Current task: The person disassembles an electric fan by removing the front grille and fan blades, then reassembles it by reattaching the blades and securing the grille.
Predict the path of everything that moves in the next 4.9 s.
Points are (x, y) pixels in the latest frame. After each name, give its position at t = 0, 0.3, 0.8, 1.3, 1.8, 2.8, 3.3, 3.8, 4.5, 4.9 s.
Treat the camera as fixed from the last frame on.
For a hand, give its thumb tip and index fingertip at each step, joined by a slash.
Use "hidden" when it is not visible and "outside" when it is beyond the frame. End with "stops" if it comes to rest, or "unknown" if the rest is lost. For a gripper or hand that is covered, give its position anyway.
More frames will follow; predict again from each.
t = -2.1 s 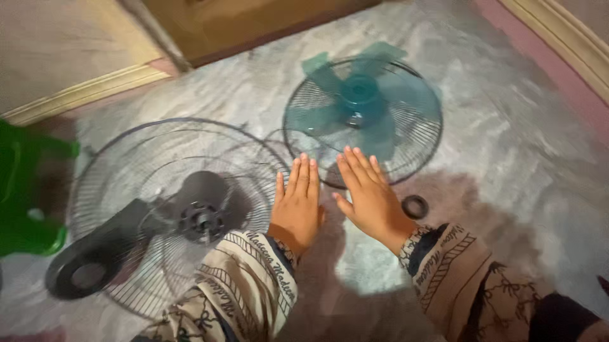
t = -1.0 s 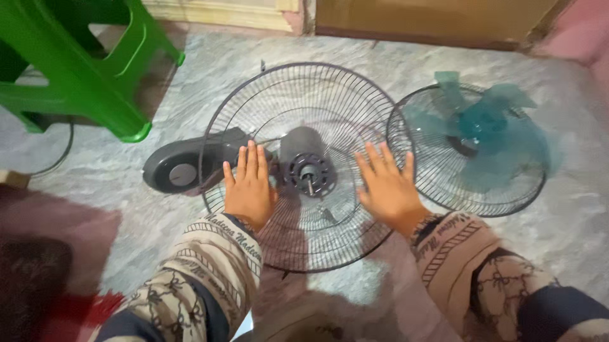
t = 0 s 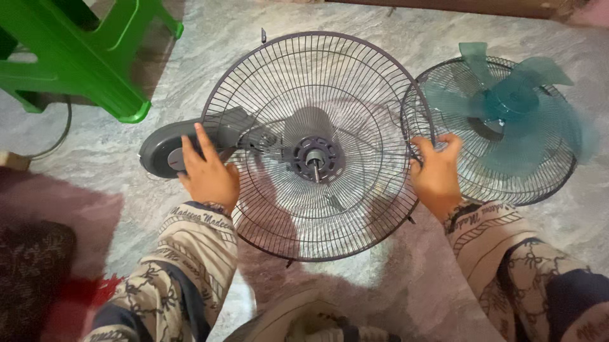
large gray wire rear grille: (316, 155) (317, 155) (321, 162) (323, 173) (323, 178) (320, 179) (321, 175) (316, 175) (325, 165) (328, 166)
gray fan motor with base: (252, 139) (252, 139) (252, 139) (252, 139) (252, 139) (252, 139) (259, 142) (248, 141) (266, 132) (272, 132)
left hand: (234, 168)/(195, 128) (214, 165)/(193, 141) (216, 176)/(200, 152) (220, 187)/(207, 167) (218, 197)/(208, 175) (199, 182)/(226, 187) (200, 180)/(229, 185) (190, 172)/(219, 178) (192, 159)/(225, 170) (195, 166)/(227, 175)
right hand: (415, 161)/(415, 138) (426, 162)/(415, 139) (431, 169)/(419, 146) (436, 177)/(424, 157) (436, 183)/(423, 162) (327, 214)/(323, 186) (316, 200)/(317, 197) (317, 187)/(312, 179) (322, 164)/(329, 161) (324, 164)/(327, 157)

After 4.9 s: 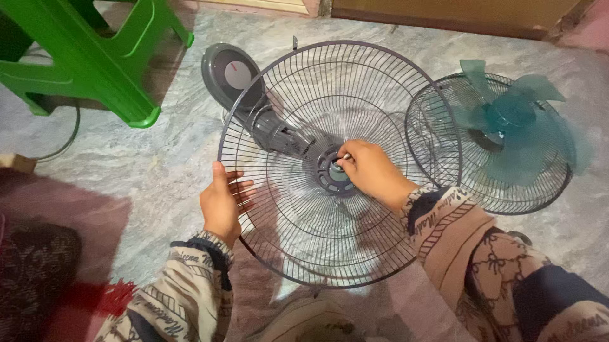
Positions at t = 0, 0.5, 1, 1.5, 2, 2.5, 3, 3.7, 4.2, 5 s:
large gray wire rear grille: (340, 167) (348, 153) (354, 149) (386, 156) (469, 199) (522, 229) (508, 263) (498, 263) (501, 264) (496, 258)
left hand: (215, 164)/(243, 175) (223, 157)/(253, 167) (225, 154)/(255, 166) (241, 152)/(274, 165) (324, 157)/(344, 177) (409, 174)/(408, 186) (416, 214)/(407, 211) (407, 223)/(397, 219) (415, 223)/(403, 212) (396, 198)/(387, 197)
right hand: (339, 163)/(342, 157) (344, 150)/(344, 148) (345, 150)/(352, 146) (437, 126)/(442, 116) outside outside outside outside outside (520, 216)/(522, 213)

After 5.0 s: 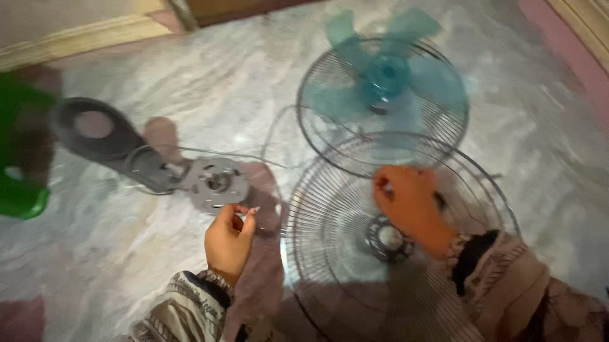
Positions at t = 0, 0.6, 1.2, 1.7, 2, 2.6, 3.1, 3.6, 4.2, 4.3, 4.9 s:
large gray wire rear grille: (391, 238) (391, 238) (391, 238) (391, 238) (391, 238) (391, 238) (391, 238) (391, 238) (394, 229) (394, 227) (354, 203)
gray fan motor with base: (157, 171) (170, 167) (168, 167) (165, 166) (161, 165) stops
left hand: (252, 216)/(246, 216) (210, 208)/(177, 178) (205, 207)/(171, 175) (203, 208)/(171, 175) (202, 204)/(170, 174) (228, 218)/(210, 192) (277, 222)/(265, 196) (294, 223)/(279, 199) (290, 226)/(284, 215) (287, 223)/(280, 212) (209, 196)/(208, 181)
right hand: (374, 191)/(375, 186) (203, 170)/(190, 162) (196, 180)/(207, 166) (188, 165)/(225, 171) (209, 169)/(228, 164) (263, 186)/(280, 186) (402, 201)/(406, 182) (482, 225)/(502, 193) (500, 206)/(517, 191) (504, 208)/(518, 198) (499, 170)/(511, 166)

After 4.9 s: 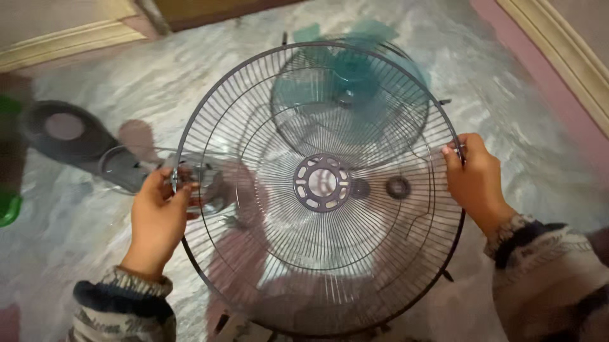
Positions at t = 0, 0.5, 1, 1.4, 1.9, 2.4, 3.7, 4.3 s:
large gray wire rear grille: (322, 183) (235, 185) (185, 187) (178, 180) (186, 177) (198, 174) (204, 169) (206, 170)
left hand: (187, 187)/(186, 174) (49, 194)/(58, 198) outside (14, 218)/outside (24, 179)/(18, 148) (51, 161)/(47, 139) (56, 162)/(51, 147) (54, 156)/(42, 142)
right hand: (444, 147)/(454, 143) (371, 148)/(382, 140) (323, 150)/(335, 145) (304, 158)/(313, 158) (303, 183)/(314, 182) (301, 191)/(310, 191) (307, 174)/(316, 173) (307, 177)/(316, 177)

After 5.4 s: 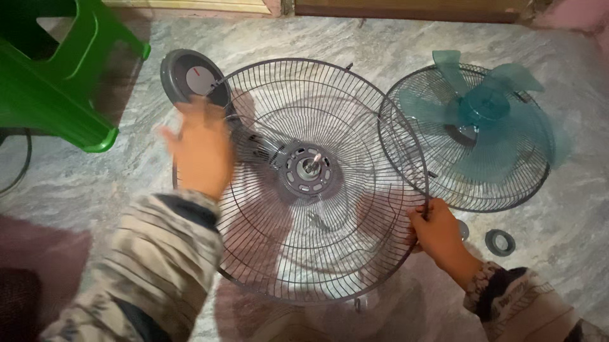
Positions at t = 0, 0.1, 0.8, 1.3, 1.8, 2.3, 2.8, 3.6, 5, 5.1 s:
gray plastic lock ring: (500, 242) (500, 242) (500, 242) (500, 242) (501, 249) (502, 256) (503, 263) (490, 261) (372, 174) (349, 163)
left hand: (226, 140)/(220, 111) (287, 184)/(277, 145) (304, 191)/(291, 150) (309, 188)/(289, 141) (389, 194)/(379, 136) (500, 235)/(523, 191) (493, 289)/(502, 255) (491, 275)/(504, 244) (371, 215)/(374, 169) (349, 207)/(346, 158)
right hand: (410, 210)/(420, 211) (409, 211)/(419, 211) (404, 216)/(430, 183) (363, 214)/(383, 167) (398, 202)/(428, 152) (488, 224)/(522, 183) (520, 282)/(541, 251) (515, 277)/(534, 259) (396, 200)/(414, 160) (367, 190)/(381, 150)

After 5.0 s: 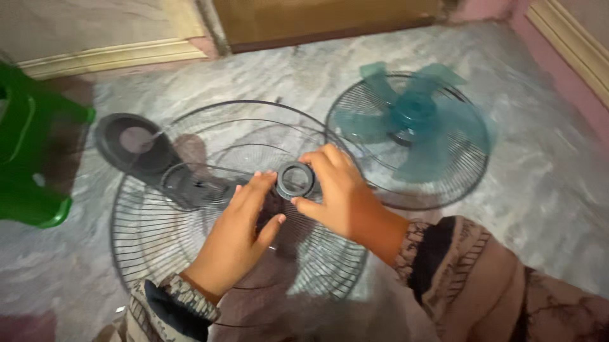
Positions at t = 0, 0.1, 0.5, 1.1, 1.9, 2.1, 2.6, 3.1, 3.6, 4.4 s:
large gray wire rear grille: (245, 209) (245, 209) (266, 205) (268, 206) stops
gray plastic lock ring: (295, 180) (266, 174) (245, 190) (252, 193) (251, 194) (252, 195) (252, 195) (250, 195) (248, 195) (253, 195)
left hand: (281, 219)/(273, 176) (261, 216)/(247, 172) (251, 239)/(241, 178) (254, 240)/(243, 180) stops
right hand: (298, 200)/(302, 161) (274, 197)/(277, 157) (261, 208)/(262, 176) (265, 212)/(266, 181) (269, 214)/(264, 184) (270, 213)/(264, 184) (268, 217)/(269, 177) (268, 217)/(253, 186) (268, 214)/(250, 186) (267, 217)/(268, 181)

